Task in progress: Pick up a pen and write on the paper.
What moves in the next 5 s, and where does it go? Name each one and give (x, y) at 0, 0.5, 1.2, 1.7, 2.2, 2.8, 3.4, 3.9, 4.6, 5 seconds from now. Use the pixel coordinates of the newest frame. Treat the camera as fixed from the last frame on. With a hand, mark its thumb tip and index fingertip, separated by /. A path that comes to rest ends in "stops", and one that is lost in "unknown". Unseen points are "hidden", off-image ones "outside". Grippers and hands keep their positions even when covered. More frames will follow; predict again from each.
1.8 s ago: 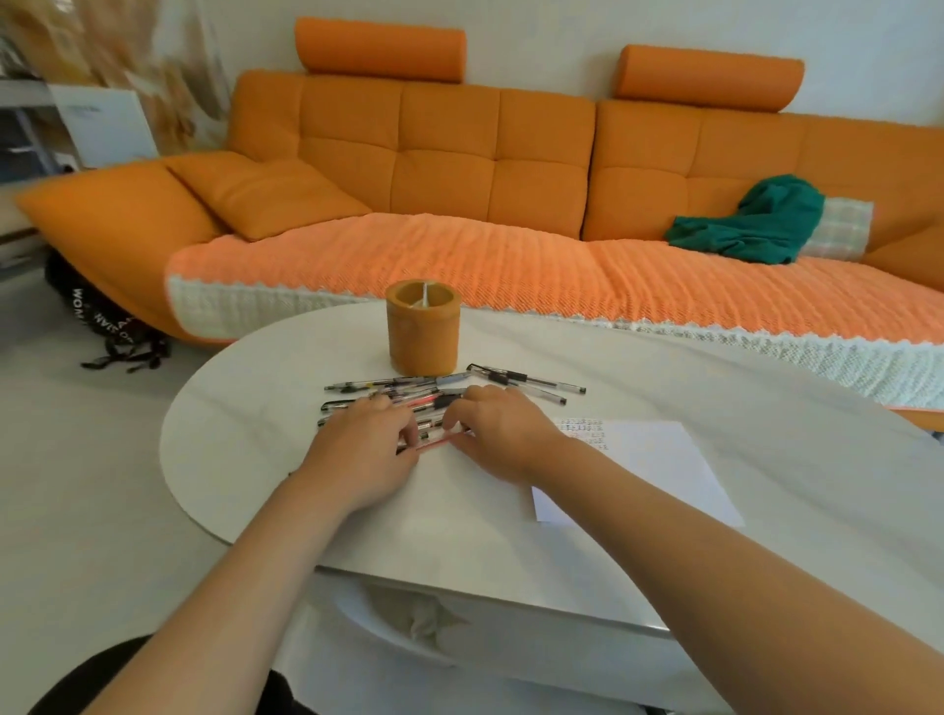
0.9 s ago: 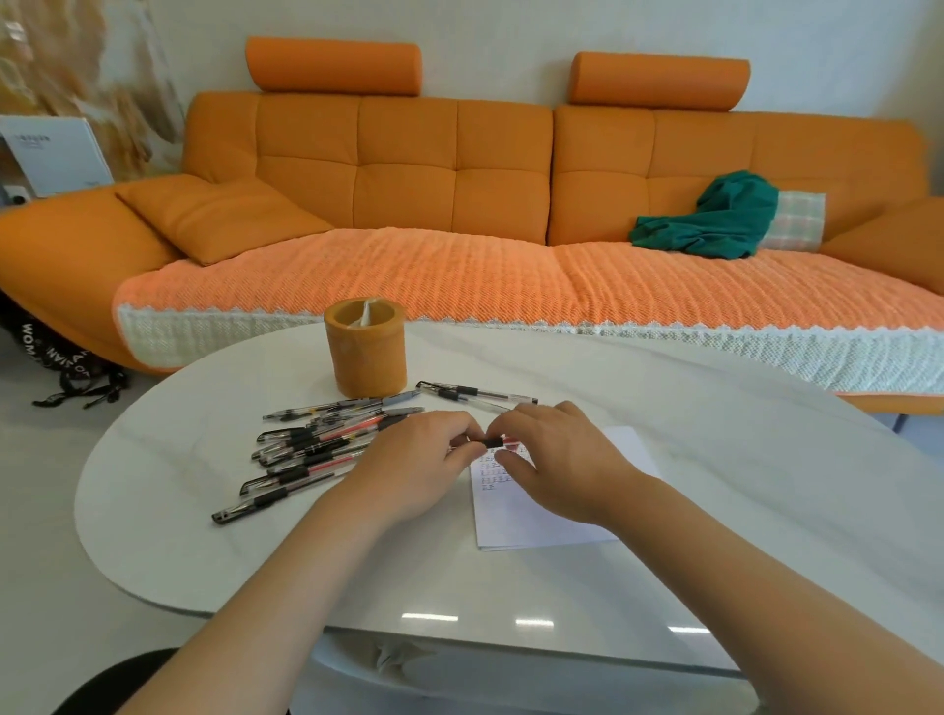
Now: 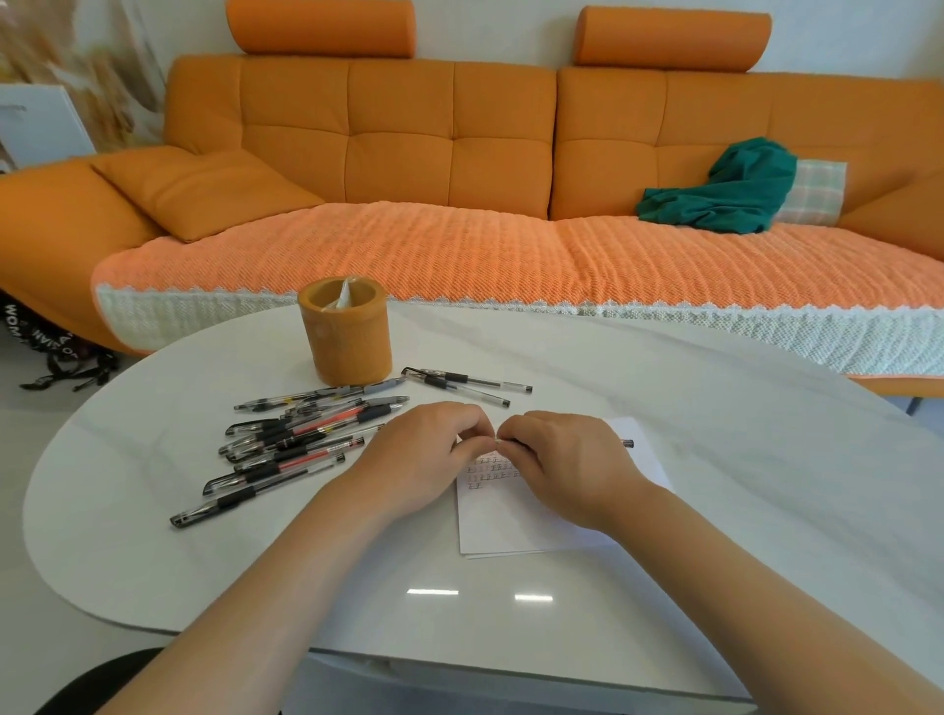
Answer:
red gel pen: (561, 441) (521, 417) (557, 428) (555, 449) (552, 458) (558, 461) (556, 461) (557, 461) (541, 444) (524, 407)
left hand: (497, 435)/(495, 444) (469, 431)/(463, 434) (491, 457)/(487, 426) (490, 461)/(487, 412) (490, 461)/(486, 413) (490, 462)/(484, 413) (489, 462)/(484, 414) (490, 462)/(485, 414) (472, 453)/(473, 432) (469, 418)/(476, 420)
right hand: (501, 437)/(505, 449) (530, 420)/(501, 415) (511, 460)/(495, 453) (498, 478)/(512, 477) (493, 480)/(511, 479) (496, 485)/(511, 485) (496, 483)/(509, 483) (499, 488)/(515, 484) (535, 422)/(499, 402) (538, 412)/(520, 399)

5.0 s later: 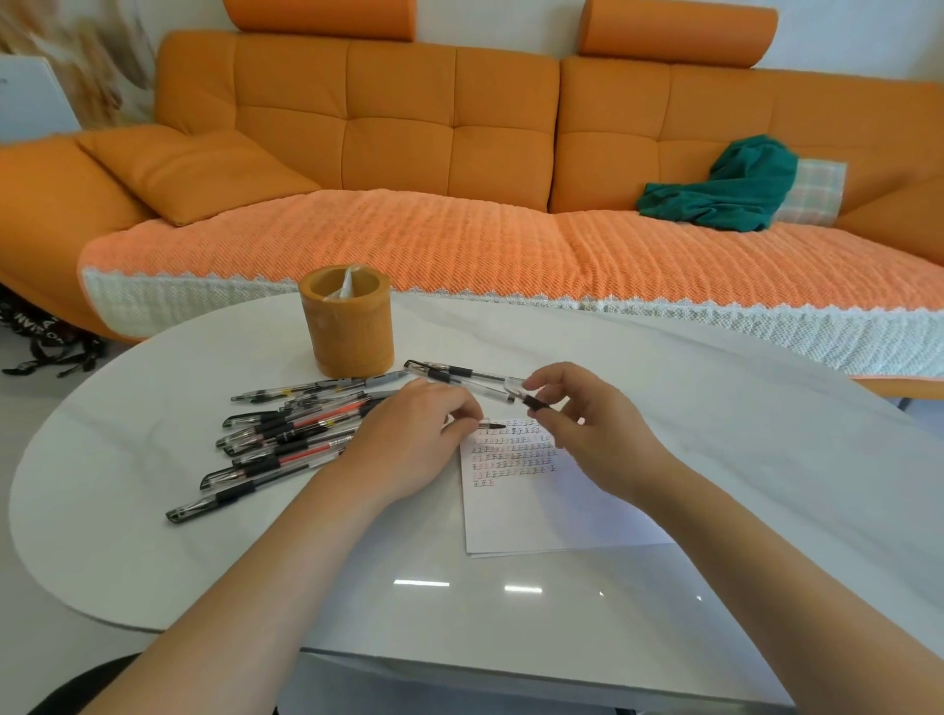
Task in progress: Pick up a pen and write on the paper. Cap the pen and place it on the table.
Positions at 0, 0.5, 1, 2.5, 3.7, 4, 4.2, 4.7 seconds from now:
red gel pen: (534, 402) (532, 425) (536, 461) (442, 376) (478, 378) stops
black gel pen: (245, 488) (245, 488) (245, 488) (323, 454) (328, 456) (372, 428) (420, 426) (517, 432)
left hand: (477, 413)/(484, 415) (484, 413)/(492, 417) (523, 460)/(519, 466) (326, 448)/(334, 444) (320, 466)/(325, 448) (361, 427)/(365, 427) (412, 426)/(418, 427) (471, 422)/(480, 425)
right hand: (547, 408)/(530, 394) (538, 425)/(508, 418) (490, 472)/(565, 466) (439, 381)/(434, 351) (353, 440)/(358, 443) (433, 409)/(433, 417) (458, 421)/(450, 415) (552, 430)/(537, 428)

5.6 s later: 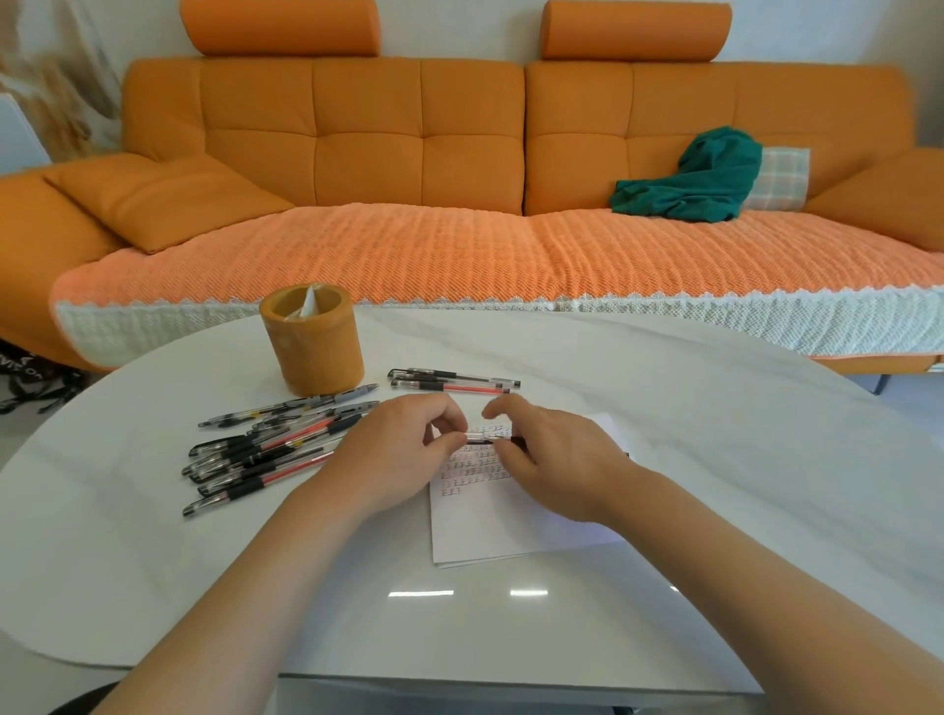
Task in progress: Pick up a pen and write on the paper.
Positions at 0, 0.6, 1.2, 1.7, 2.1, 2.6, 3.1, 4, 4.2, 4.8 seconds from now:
black gel pen: (519, 442) (514, 455) (549, 450) (549, 457) (548, 461) (556, 463) (556, 462) (563, 448) (548, 438) (505, 419)
clear pen cap with black clip: (478, 441) (448, 445) (447, 446) (446, 447) (447, 446) (447, 447) (448, 446) (448, 446) (446, 447) (454, 430)
left hand: (466, 433)/(468, 432) (461, 451)/(458, 428) (467, 467)/(460, 433) (469, 467)/(460, 433) (469, 470)/(459, 433) (470, 469)/(458, 432) (469, 468)/(459, 433) (471, 467)/(459, 432) (461, 458)/(457, 434) (440, 416)/(451, 417)
right hand: (498, 434)/(486, 414) (511, 452)/(468, 417) (482, 477)/(488, 473) (473, 481)/(488, 482) (476, 484)/(494, 481) (475, 488)/(492, 486) (475, 485)/(493, 484) (482, 470)/(496, 470) (484, 450)/(472, 448) (505, 421)/(487, 397)

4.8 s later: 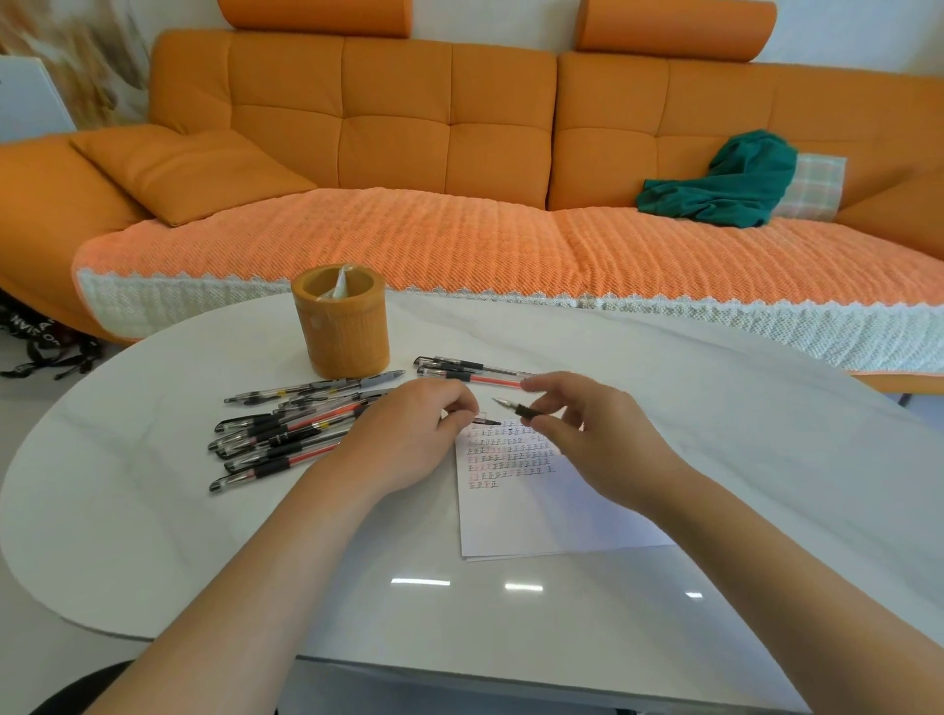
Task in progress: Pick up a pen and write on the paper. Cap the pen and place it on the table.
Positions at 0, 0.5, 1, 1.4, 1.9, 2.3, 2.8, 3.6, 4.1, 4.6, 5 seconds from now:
black gel pen: (531, 414) (524, 430) (538, 468) (511, 431) (482, 415) (466, 383) stops
red gel pen: (288, 463) (288, 463) (288, 463) (288, 463) (343, 444) (346, 455) (401, 426) (465, 431) (515, 435) (527, 442) (530, 447)
clear pen cap with black clip: (484, 422) (495, 431) (485, 431) (477, 430) (435, 412) (421, 380) hidden hidden hidden hidden hidden
clear pen cap with black clip: hidden hidden hidden hidden hidden hidden hidden hidden (467, 433) (492, 437) (505, 445)
left hand: (471, 407)/(481, 408) (489, 418)/(499, 425) (532, 468)/(522, 482) (480, 412)/(479, 422) (354, 445)/(354, 431) (366, 437)/(364, 438) (405, 416)/(412, 418) (451, 433)/(458, 430) (493, 438)/(494, 426) (512, 447)/(505, 434) (506, 444)/(502, 442)
right hand: (538, 416)/(521, 391) (524, 427)/(502, 422) (504, 481)/(570, 474) (523, 441)/(497, 424) (490, 416)/(474, 409) (466, 380)/(456, 374) (471, 387)/(443, 387) (533, 431)/(527, 427) (530, 433)/(524, 437) (513, 439)/(515, 449) (514, 447)/(513, 446)

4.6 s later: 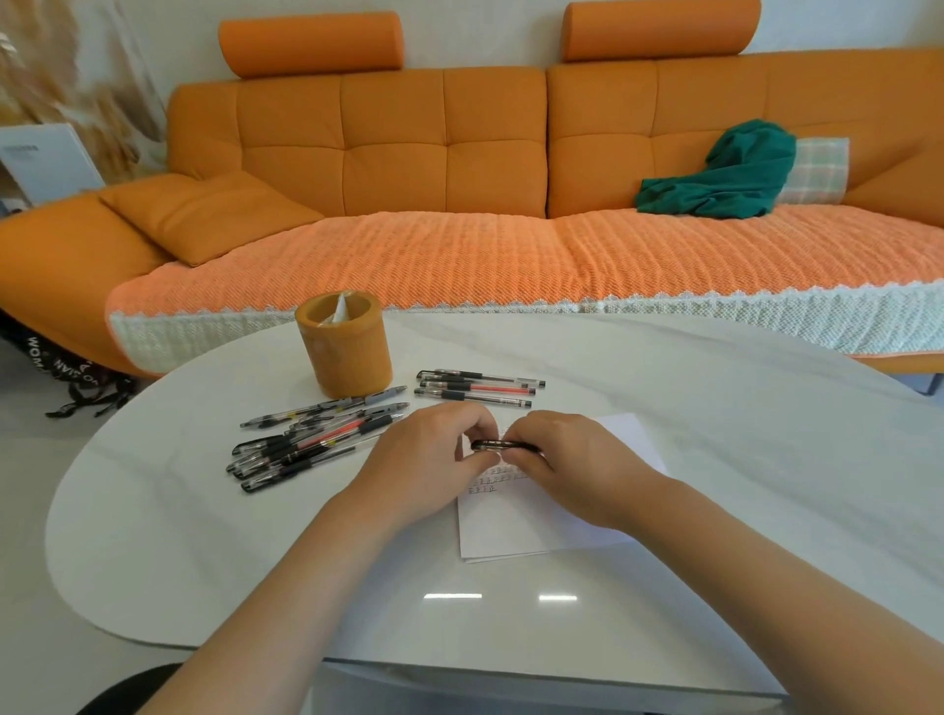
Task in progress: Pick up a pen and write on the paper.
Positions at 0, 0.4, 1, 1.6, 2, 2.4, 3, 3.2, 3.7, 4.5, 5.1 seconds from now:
red gel pen: (519, 447) (523, 451) (532, 448) (542, 468) (535, 394) (552, 426) (561, 453) (561, 459) (566, 457) (565, 458) (572, 440)
left hand: (504, 452)/(497, 441) (500, 450)/(495, 448) (485, 445)/(480, 442) (487, 460)/(470, 448) (489, 468)/(468, 448) (488, 466)/(471, 445) (496, 469)/(476, 443) stops
right hand: (505, 445)/(509, 454) (507, 452)/(507, 452) (495, 444)/(486, 423) (537, 444)/(493, 406) (507, 428)/(503, 440) (510, 462)/(513, 464) (506, 479)/(521, 479) (507, 482)/(522, 480) (507, 487)/(522, 485) (507, 486)/(521, 485) (512, 458)/(520, 457)

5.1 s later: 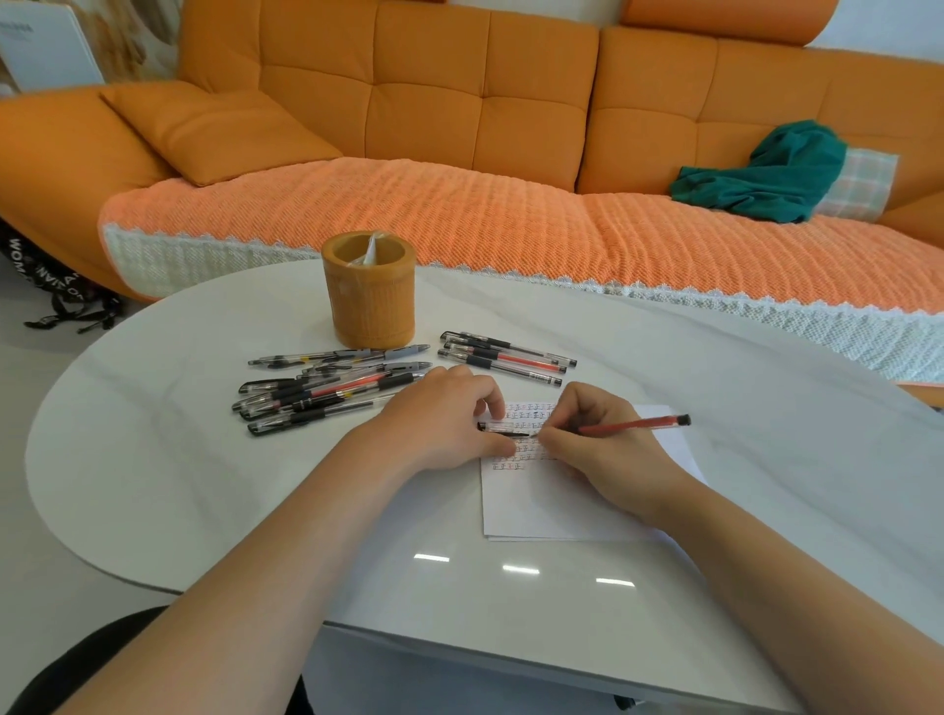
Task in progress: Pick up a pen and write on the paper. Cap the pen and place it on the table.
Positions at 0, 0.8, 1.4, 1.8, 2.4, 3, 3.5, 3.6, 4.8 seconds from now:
red gel pen: (617, 426) (556, 390) (547, 426) (553, 444) (531, 420) (493, 368) (485, 365) stops
black gel pen: (322, 413) (322, 413) (322, 413) (322, 413) (322, 413) (373, 406) (420, 392) (440, 391) (546, 411)
clear pen cap with black clip: (504, 432) (513, 412) (533, 421) (551, 444) (487, 417) (440, 358) hidden hidden hidden
left hand: (522, 443)/(507, 413) (507, 408)/(506, 398) (541, 425)/(534, 415) (552, 430)/(544, 443) (455, 400)/(464, 395) (372, 398)/(385, 389) (410, 380)/(427, 381) (428, 381)/(442, 382) (520, 407)/(528, 397)
right hand: (544, 435)/(556, 436) (572, 391)/(561, 366) (550, 431)/(544, 436) (537, 444)/(601, 453) (543, 423)/(514, 409) (480, 366)/(469, 353) (485, 361)/(466, 352) (478, 372)/(458, 362) (570, 412)/(556, 411)

